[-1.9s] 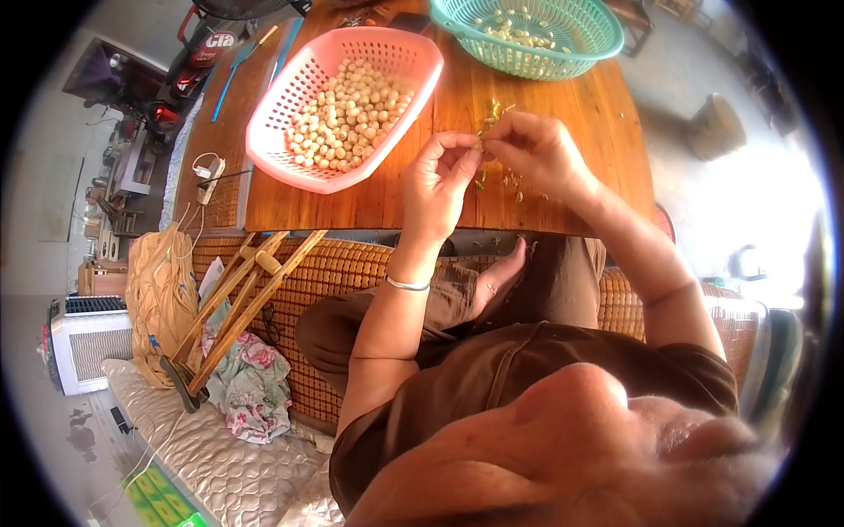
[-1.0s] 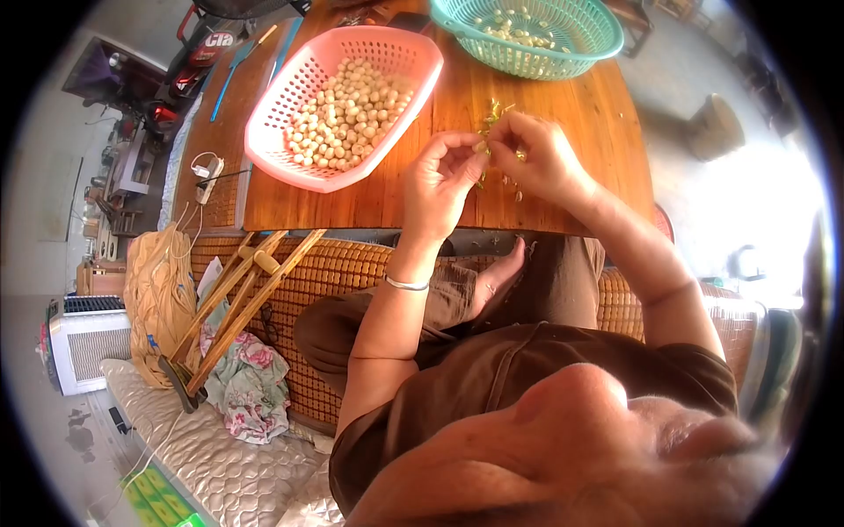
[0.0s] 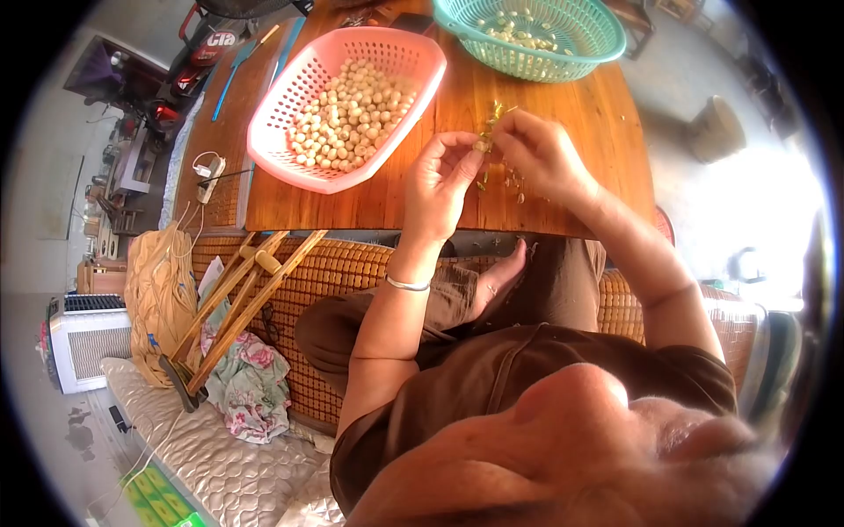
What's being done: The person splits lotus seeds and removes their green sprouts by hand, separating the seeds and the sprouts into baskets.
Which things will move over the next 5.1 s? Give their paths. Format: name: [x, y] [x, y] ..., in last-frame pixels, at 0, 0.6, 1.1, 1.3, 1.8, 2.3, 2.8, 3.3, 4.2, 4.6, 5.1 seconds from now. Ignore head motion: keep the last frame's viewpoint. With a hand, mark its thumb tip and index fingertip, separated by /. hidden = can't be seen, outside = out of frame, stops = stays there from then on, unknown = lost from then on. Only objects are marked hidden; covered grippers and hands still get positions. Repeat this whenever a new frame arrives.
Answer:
pale lotus seed: [481, 144] [481, 142] [476, 143] [473, 142] [468, 140] [466, 139] [462, 138] [458, 139] [476, 144] [473, 141] [465, 139]
left hand: [481, 152]/[477, 139] [479, 151]/[477, 136] [476, 151]/[473, 137] [475, 150]/[470, 136] [468, 146]/[463, 133] [466, 146]/[460, 129] [461, 145]/[455, 129] [457, 145]/[450, 130] [475, 149]/[470, 138] [471, 148]/[468, 136] [463, 145]/[460, 132]

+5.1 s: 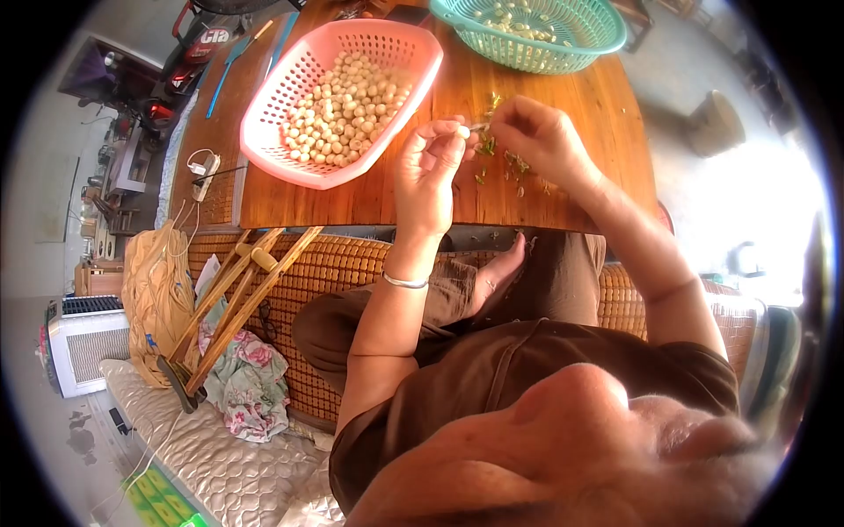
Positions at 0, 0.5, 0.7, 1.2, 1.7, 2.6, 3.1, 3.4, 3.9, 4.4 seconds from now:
pale lotus seed: [463, 132] [459, 127] [459, 128] [462, 128] [467, 133] [479, 137] stops
left hand: [461, 138]/[458, 125] [459, 140]/[452, 125] [460, 139]/[453, 126] [465, 141]/[460, 128] [471, 144]/[465, 128] [479, 146]/[475, 135] [481, 149]/[479, 138] [480, 147]/[478, 138] [480, 150]/[477, 145] [477, 151]/[475, 148]
right hand: [497, 129]/[498, 125] [505, 110]/[507, 104] [507, 110]/[512, 104] [513, 99]/[512, 88] [508, 106]/[508, 94] [493, 140]/[489, 127] [495, 139]/[491, 129] [495, 140]/[491, 129] [494, 143]/[490, 133] [495, 147]/[496, 139]

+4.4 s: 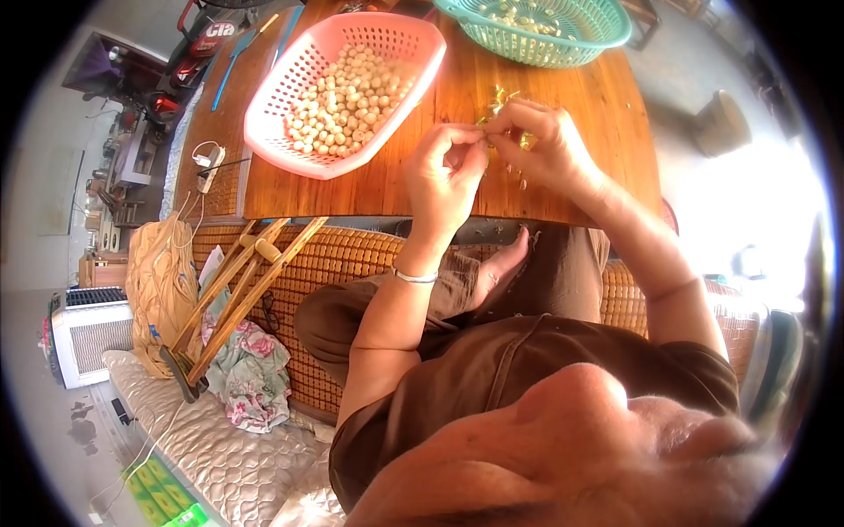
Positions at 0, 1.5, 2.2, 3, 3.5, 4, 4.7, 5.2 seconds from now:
pale lotus seed: [484, 133] [478, 127] [483, 124] [486, 127] [466, 119] hidden hidden hidden
left hand: [480, 143]/[478, 140] [466, 129]/[471, 121] [480, 131]/[480, 124] [485, 133]/[482, 130] [461, 124]/[464, 115] [457, 49]/[476, 47] [321, 39]/[336, 36] [364, 69]/[364, 68]
right hand: [497, 139]/[498, 130] [494, 135]/[496, 124] [491, 131]/[496, 121] [504, 129]/[497, 124] [508, 107]/[509, 103] [515, 96]/[514, 88] [515, 97]/[520, 99] [509, 104]/[510, 99]

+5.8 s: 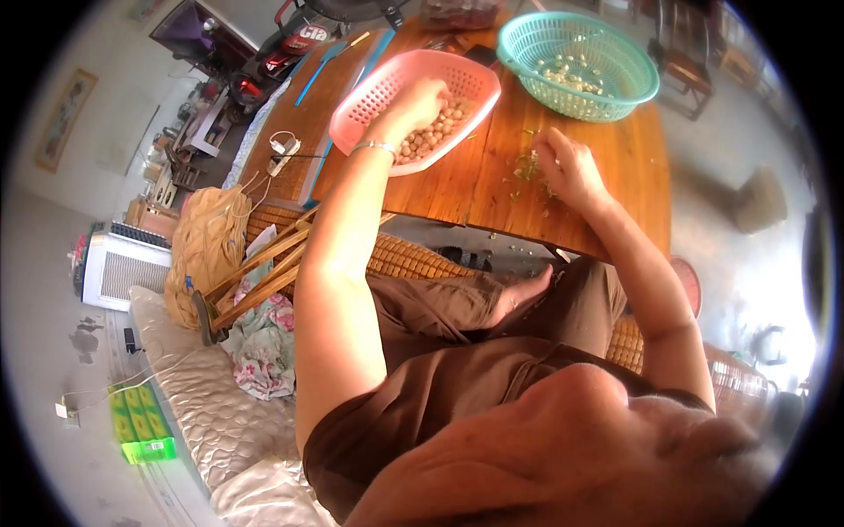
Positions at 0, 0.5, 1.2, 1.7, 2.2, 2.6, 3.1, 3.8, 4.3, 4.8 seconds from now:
left hand: [439, 100]/[446, 94] [511, 155]/[514, 146] [519, 167]/[514, 158] stops
right hand: [539, 150]/[543, 145] [533, 151]/[529, 146] [525, 155]/[526, 157] [525, 157]/[525, 159] [527, 156]/[523, 156] [530, 159]/[534, 160] stops

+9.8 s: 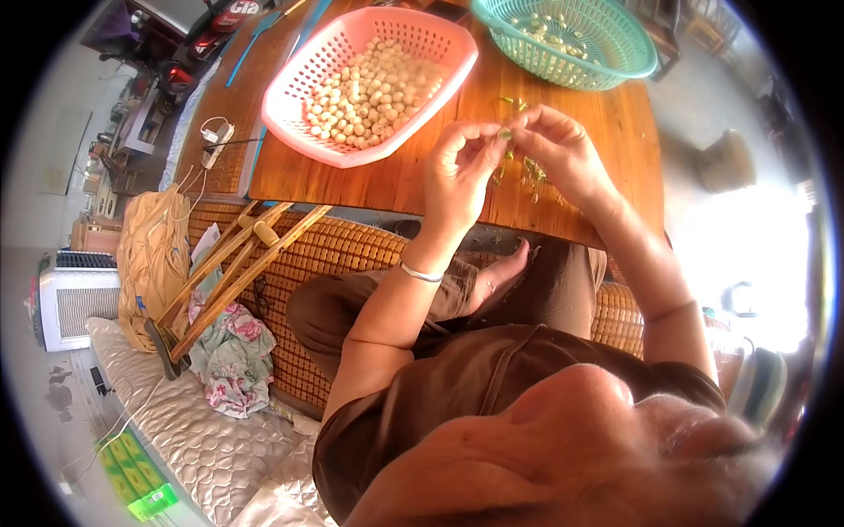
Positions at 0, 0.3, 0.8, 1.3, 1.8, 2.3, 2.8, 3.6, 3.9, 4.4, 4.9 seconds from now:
left hand: [502, 143]/[499, 130] [498, 140]/[496, 129] [504, 144]/[500, 134] [508, 148]/[505, 134] [489, 137]/[493, 125] [478, 130]/[487, 129] [511, 80]/[517, 81] [355, 40]/[352, 37] [333, 56]/[331, 62] [521, 130]/[517, 119] [318, 81]/[321, 74]
right hand: [517, 132]/[513, 131] [518, 141]/[523, 142] [516, 143]/[519, 131] [518, 143]/[519, 135] [523, 129]/[522, 122] [533, 118]/[529, 113] [541, 116]/[538, 105] [533, 120]/[538, 109] [529, 123]/[532, 113] [546, 112]/[541, 103] [535, 120]/[541, 107]

